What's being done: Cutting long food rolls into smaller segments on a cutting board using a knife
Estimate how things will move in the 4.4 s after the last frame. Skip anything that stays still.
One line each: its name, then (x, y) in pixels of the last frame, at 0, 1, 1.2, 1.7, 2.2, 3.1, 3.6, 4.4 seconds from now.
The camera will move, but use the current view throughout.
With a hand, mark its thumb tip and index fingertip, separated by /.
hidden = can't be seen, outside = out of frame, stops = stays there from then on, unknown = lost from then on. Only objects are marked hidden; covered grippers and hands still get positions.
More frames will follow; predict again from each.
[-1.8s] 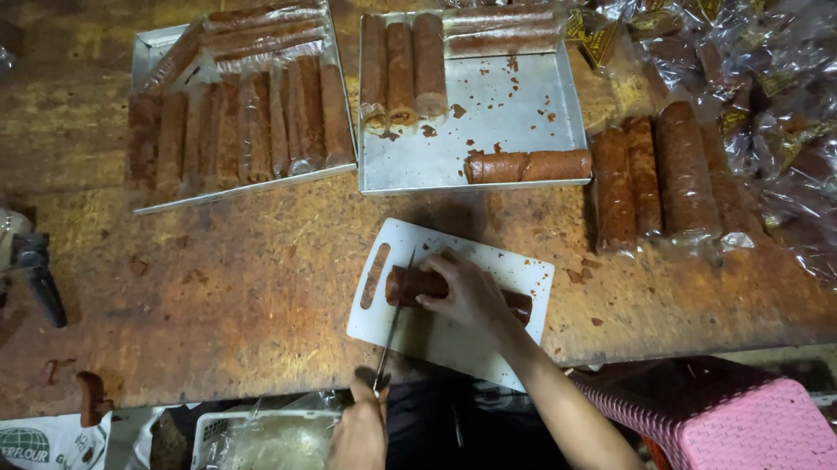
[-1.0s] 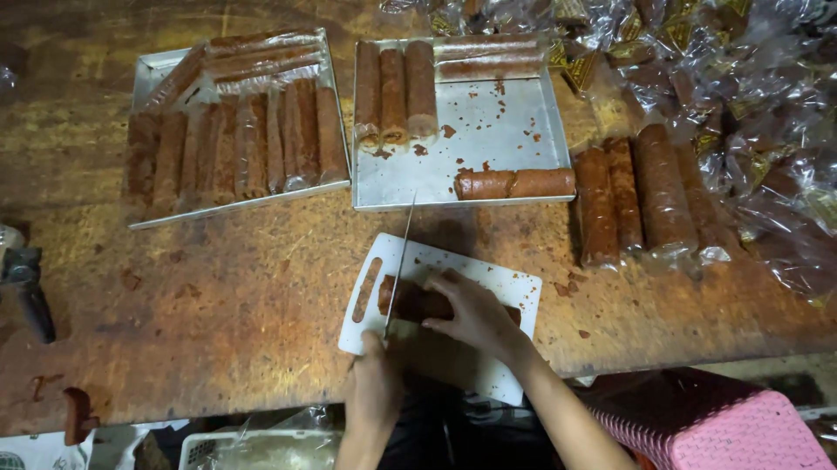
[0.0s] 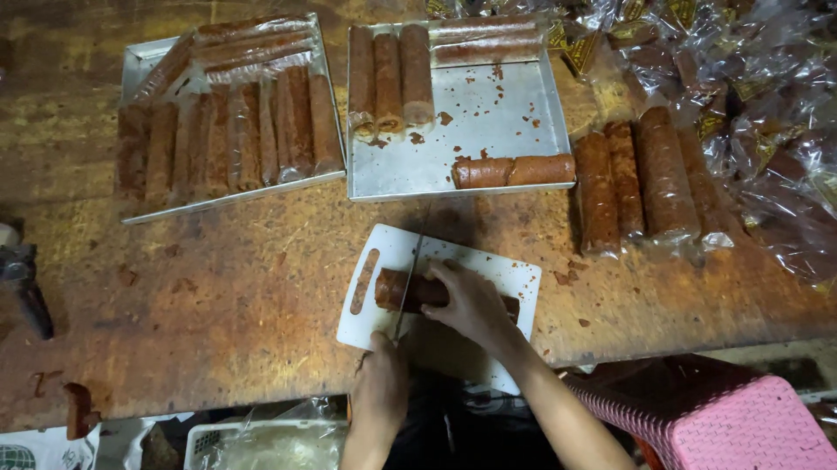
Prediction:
white-handled kitchen knife: (404, 298) (385, 373) (396, 331) (426, 276) (417, 307) (399, 375) (408, 340) (437, 292)
left hand: (397, 348)/(389, 354) (382, 426)/(353, 421) (393, 379)/(381, 376) (424, 312)/(414, 318) (408, 355)/(399, 347) (397, 419)/(375, 430) (403, 396)/(375, 362) (443, 331)/(412, 323)
right hand: (423, 309)/(429, 280) (439, 329)/(428, 280) (440, 321)/(441, 285) (461, 316)/(448, 282) (442, 312)/(447, 280) (442, 314)/(449, 275) (458, 324)/(461, 289) (459, 317)/(466, 291)

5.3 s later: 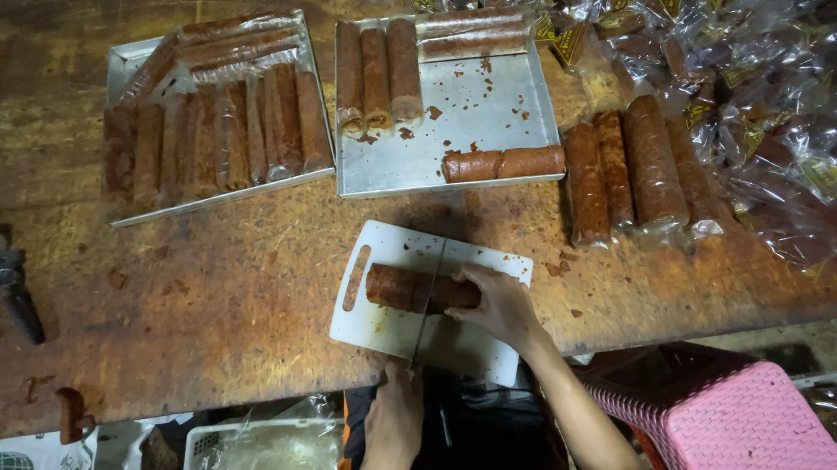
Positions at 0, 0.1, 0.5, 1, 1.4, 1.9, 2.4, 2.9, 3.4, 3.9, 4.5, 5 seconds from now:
white-handled kitchen knife: (420, 333) (420, 333) (417, 345) (400, 390) (438, 314) (448, 283) (440, 309) (436, 325) (436, 328) (434, 336) (412, 395) (468, 282)
left hand: (414, 366)/(407, 388) (414, 361)/(405, 378) (414, 384)/(398, 401) (397, 435)/(373, 439) (443, 342)/(422, 353) (447, 318)/(434, 322) (441, 346)/(423, 356) (436, 356)/(421, 367) (435, 363)/(418, 370) (429, 362)/(419, 383) (414, 428)/(389, 446) (469, 314)/(451, 324)
right hand: (447, 312)/(457, 283) (447, 313)/(456, 281) (446, 313)/(459, 282) (447, 317)/(457, 281) (469, 324)/(467, 285) (483, 320)/(473, 288) (460, 314)/(468, 286) (459, 314)/(469, 285) (460, 315)/(473, 289) (460, 316)/(471, 289) (464, 328)/(467, 281) (509, 317)/(489, 300)

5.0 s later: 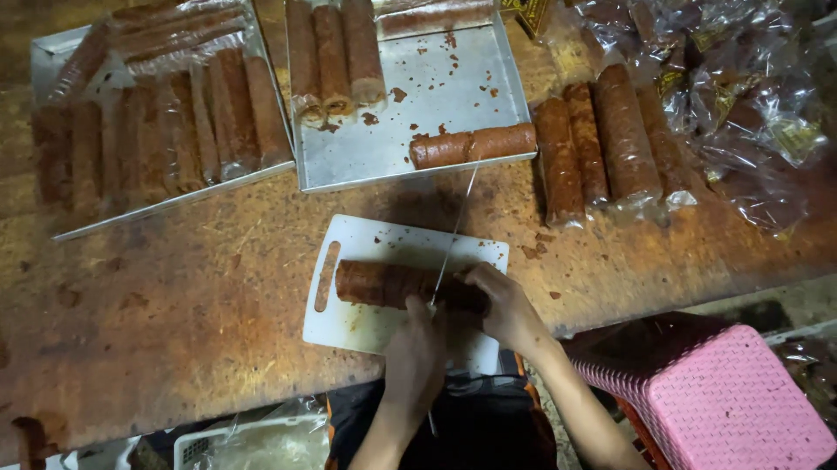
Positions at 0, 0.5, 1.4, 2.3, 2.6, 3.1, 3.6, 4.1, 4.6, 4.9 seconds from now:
white-handled kitchen knife: (442, 273) (440, 275) (433, 298) (404, 379) (402, 386) (457, 281) (453, 288) (448, 303) (445, 312) (440, 332)
left hand: (445, 306)/(427, 316) (439, 315)/(423, 322) (441, 334)/(416, 343) (403, 414)/(381, 431) (401, 427)/(380, 425) (456, 322)/(440, 323) (456, 327)/(434, 332) (451, 339)/(431, 346) (435, 362)/(414, 344) (440, 370)/(423, 388)
right hand: (485, 306)/(463, 291) (472, 314)/(463, 284) (451, 309)/(460, 282) (450, 311)/(457, 284) (458, 332)/(459, 283) (474, 317)/(472, 294) (479, 318)/(472, 292) (466, 313)/(472, 293) stops

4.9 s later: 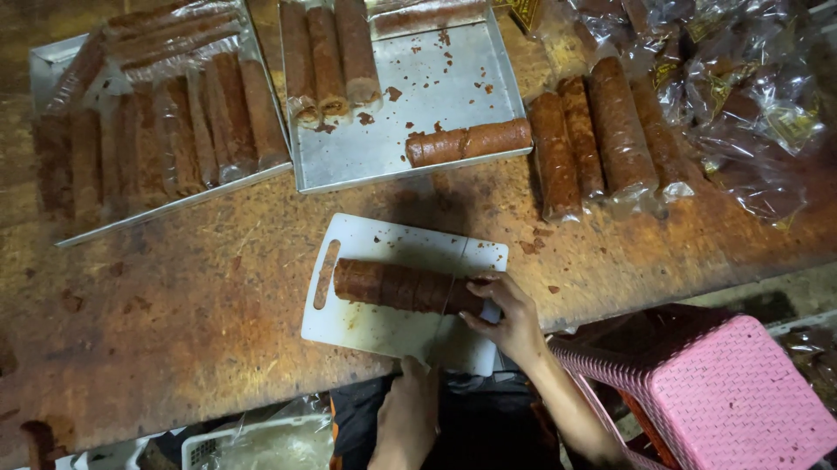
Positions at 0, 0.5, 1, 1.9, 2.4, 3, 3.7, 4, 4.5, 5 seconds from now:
white-handled kitchen knife: (438, 326) (409, 395) (471, 281) (464, 295) (458, 314) (453, 331) (375, 370) (285, 298) (285, 258) (285, 258)
brown cake roll: (411, 289) (409, 287) (412, 285) (414, 284) (414, 285) (413, 287) (408, 283) (405, 286) (396, 242) (430, 58)
left hand: (438, 364)/(422, 382) (406, 429)/(388, 440) (468, 323)/(454, 329) (455, 338)/(442, 340) (453, 351)/(439, 358) (442, 369)/(434, 383) (377, 423)/(351, 404) (292, 349)/(257, 337) (378, 267)/(365, 216) (410, 80)/(400, 41)
right hand: (462, 311)/(470, 287) (466, 321)/(469, 285) (496, 314)/(482, 293) (485, 315)/(482, 288) (478, 309)/(482, 290) (478, 311)/(482, 291) (480, 311)/(483, 286) (473, 318)/(459, 258) (439, 276)/(439, 230) (475, 87)/(466, 46)

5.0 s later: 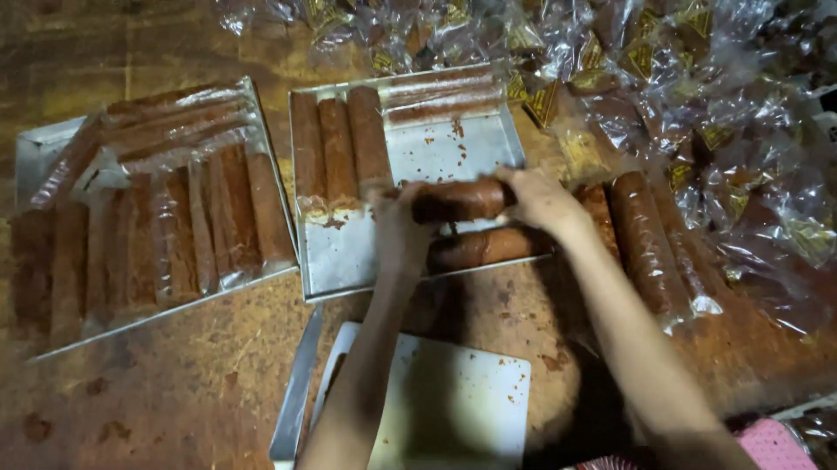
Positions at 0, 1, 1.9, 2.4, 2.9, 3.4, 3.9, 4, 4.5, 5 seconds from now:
white-handled kitchen knife: (293, 405) (293, 405) (293, 405) (293, 405) (293, 405) (298, 464) (388, 390) (390, 387) (387, 387) (380, 446)
brown cake roll: (458, 201) (477, 262) stops
brown cake roll: (443, 112) (478, 188) (491, 380) (459, 411) (451, 408) stops
clear plastic wrapper: hidden (476, 201) outside outside outside outside stops
left hand: (436, 220)/(426, 184) (357, 371)/(377, 366) outside unknown
right hand: (503, 226)/(491, 182) (497, 202)/(469, 186) (477, 404)/(460, 384) outside/(423, 416) outside/(404, 425) outside/(401, 436) (435, 451)/(408, 430) (435, 449)/(406, 430) (421, 458)/(405, 427) (403, 462)/(406, 435)

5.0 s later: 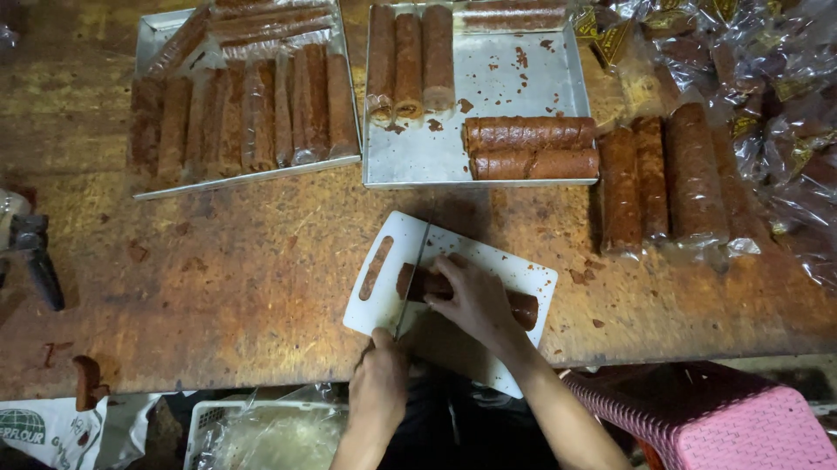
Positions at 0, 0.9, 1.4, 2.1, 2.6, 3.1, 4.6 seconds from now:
white-handled kitchen knife: (405, 300) (392, 356) (382, 378) (416, 298) (448, 264) (440, 278) (429, 331)
left hand: (404, 361)/(389, 351) (387, 393)/(368, 408) (375, 417)/(354, 429) (397, 340)/(395, 338) (427, 305)/(413, 300) (424, 320)/(411, 327) (392, 382)/(388, 355)
right hand: (428, 300)/(435, 276) (425, 299)/(435, 275) (425, 297)/(432, 273) (442, 310)/(447, 277) (467, 308)/(454, 278) (447, 304)/(454, 277) (442, 309)/(451, 282)

